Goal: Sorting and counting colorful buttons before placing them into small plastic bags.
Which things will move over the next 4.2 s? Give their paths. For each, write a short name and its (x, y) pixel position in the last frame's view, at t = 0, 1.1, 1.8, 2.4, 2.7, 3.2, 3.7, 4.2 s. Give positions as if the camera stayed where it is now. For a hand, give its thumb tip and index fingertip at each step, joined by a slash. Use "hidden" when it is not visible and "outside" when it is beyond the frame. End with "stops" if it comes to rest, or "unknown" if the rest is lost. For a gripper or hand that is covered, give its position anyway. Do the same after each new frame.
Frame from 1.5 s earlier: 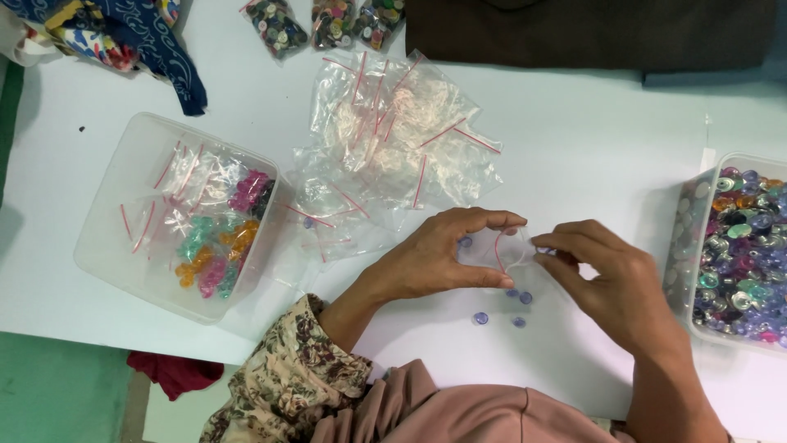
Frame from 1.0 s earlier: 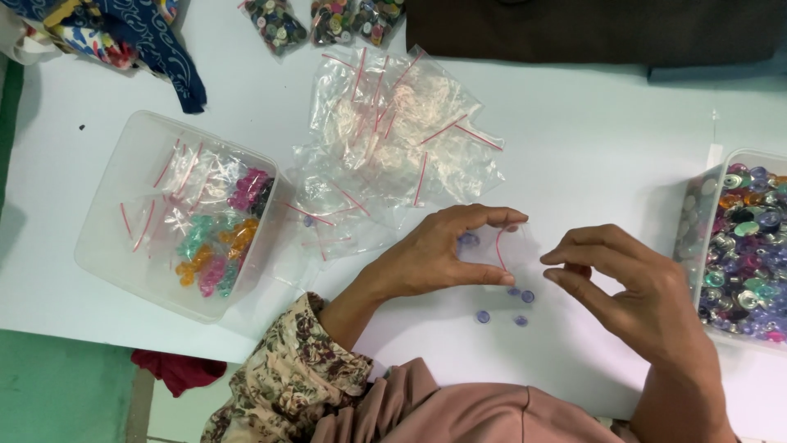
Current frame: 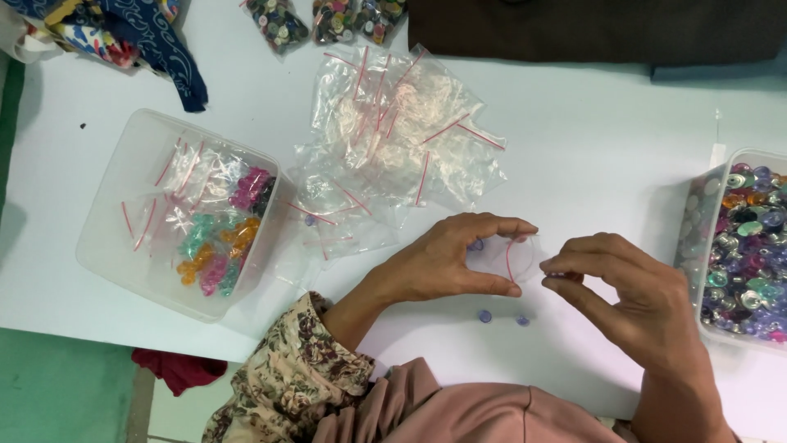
small clear zip bag with red seal: (504, 256) (489, 241) (493, 265) (513, 256) (559, 229) (551, 205) (562, 201) (555, 206)
left hand: (517, 296)/(535, 231) (504, 278)/(518, 208) (506, 308)/(534, 241) (533, 244)/(568, 264) (531, 220)/(549, 192) (526, 217)/(525, 211) (527, 213)/(525, 207) (529, 213)/(519, 207)
right hand: (549, 284)/(545, 268) (464, 351)/(452, 336) (537, 290)/(530, 272) (560, 254)/(552, 243) (588, 230)/(589, 215) (550, 223)/(550, 212) (543, 222)/(546, 226) (554, 221)/(548, 217)

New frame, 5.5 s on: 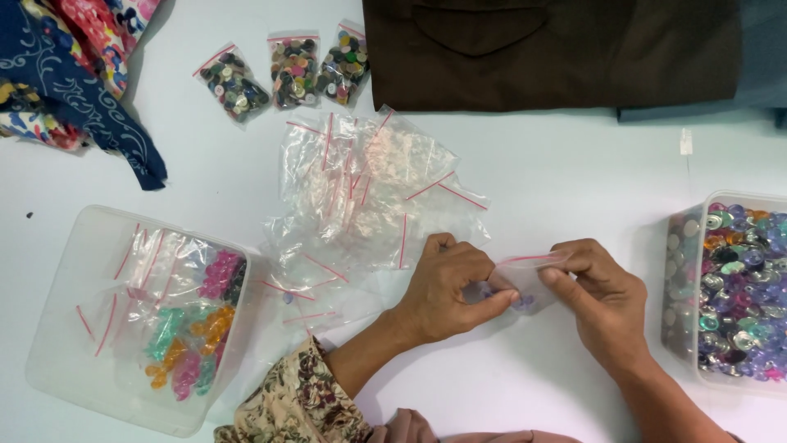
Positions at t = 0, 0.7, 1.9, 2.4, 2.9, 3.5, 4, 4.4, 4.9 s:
small clear zip bag with red seal: (524, 281) (529, 283) (515, 293) (499, 289) (413, 329) (86, 317) (142, 289) stops
left hand: (514, 296)/(490, 299) (517, 301)/(502, 301) (513, 283)/(503, 290) (496, 282)/(490, 281) (366, 356)/(371, 347) (40, 372)/(24, 371) (179, 334)/(178, 313) (308, 375)/(306, 342) (645, 366)/(656, 344)
right hand: (548, 276)/(554, 279) (552, 275)/(553, 268) (541, 298)/(540, 276) (481, 308)/(483, 308) (436, 325)/(432, 307) (88, 285)/(75, 295) (189, 250)/(184, 262) (358, 306)/(343, 303) (727, 384)/(712, 361)

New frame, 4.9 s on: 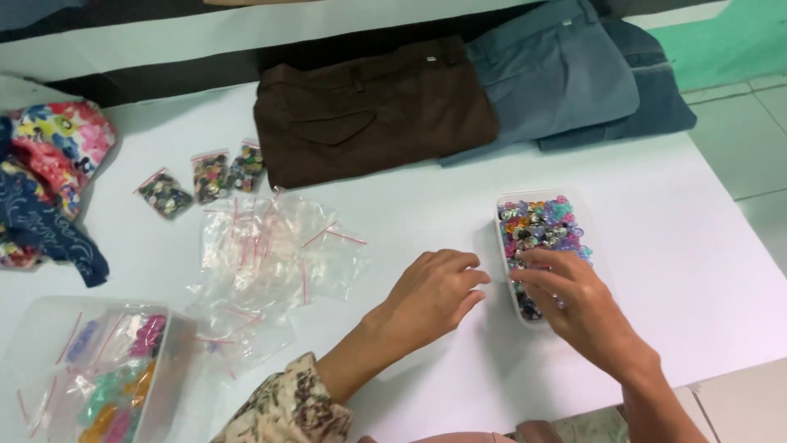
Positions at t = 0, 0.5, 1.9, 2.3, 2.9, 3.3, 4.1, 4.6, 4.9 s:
translucent purple button: hidden hidden (435, 280) (417, 293) stops
translucent purple button: hidden hidden (455, 285) hidden hidden hidden (431, 294) stops
left hand: (481, 296)/(487, 280) (519, 220)/(529, 216) (431, 286)/(432, 275) (431, 283)/(430, 270) (543, 226)/(540, 229) (529, 268)/(524, 259) (418, 326)/(411, 322) (524, 284)/(521, 280) (532, 266)/(535, 273)
right hand: (527, 288)/(512, 274) (548, 236)/(544, 226) (462, 293)/(458, 281) (454, 291)/(448, 284) (561, 246)/(558, 238) (553, 272)/(545, 255) (430, 331)/(423, 315) (551, 293)/(550, 274) (558, 284)/(558, 268)

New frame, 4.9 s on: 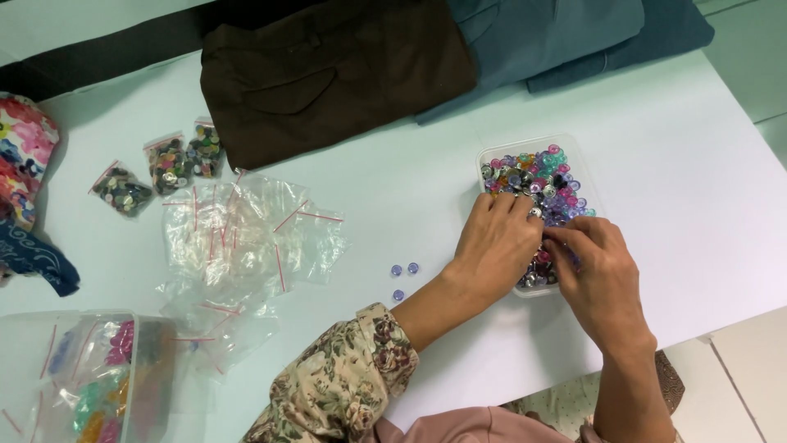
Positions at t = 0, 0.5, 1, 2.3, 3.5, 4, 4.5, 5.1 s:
translucent purple button: hidden (475, 267) (405, 327) hidden (405, 330) stops
translucent purple button: hidden (525, 266) (420, 328) hidden (424, 327) stops
left hand: (523, 228)/(526, 235) (478, 278)/(471, 260) (406, 334)/(400, 317) (529, 205)/(531, 214) (393, 256)/(393, 246) (440, 231)/(440, 222) (540, 199)/(540, 205) (515, 233)/(506, 220)
right hand: (551, 246)/(550, 228) (525, 273)/(524, 258) (423, 335)/(414, 320) (556, 229)/(559, 221) (417, 253)/(412, 247) (453, 262)/(450, 254) (554, 224)/(558, 212) (539, 237)/(546, 223)

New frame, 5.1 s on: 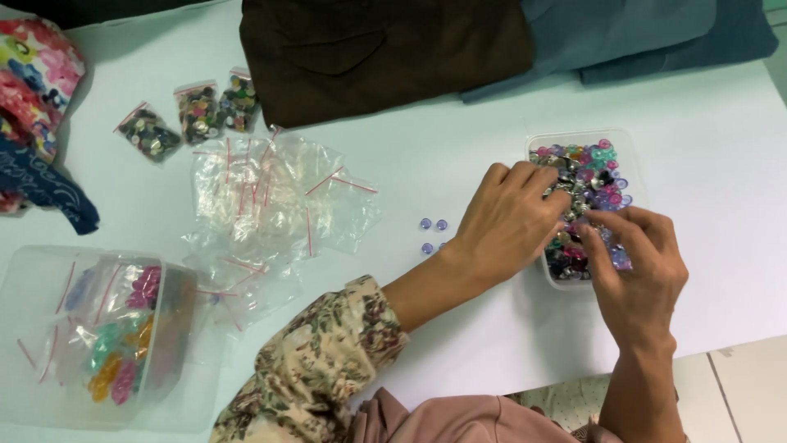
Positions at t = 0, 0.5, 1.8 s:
left hand: (559, 220)/(553, 206) (427, 327)/(423, 315) (353, 222)/(329, 192)
right hand: (584, 227)/(595, 214) (450, 329)/(448, 313) (374, 195)/(372, 190)

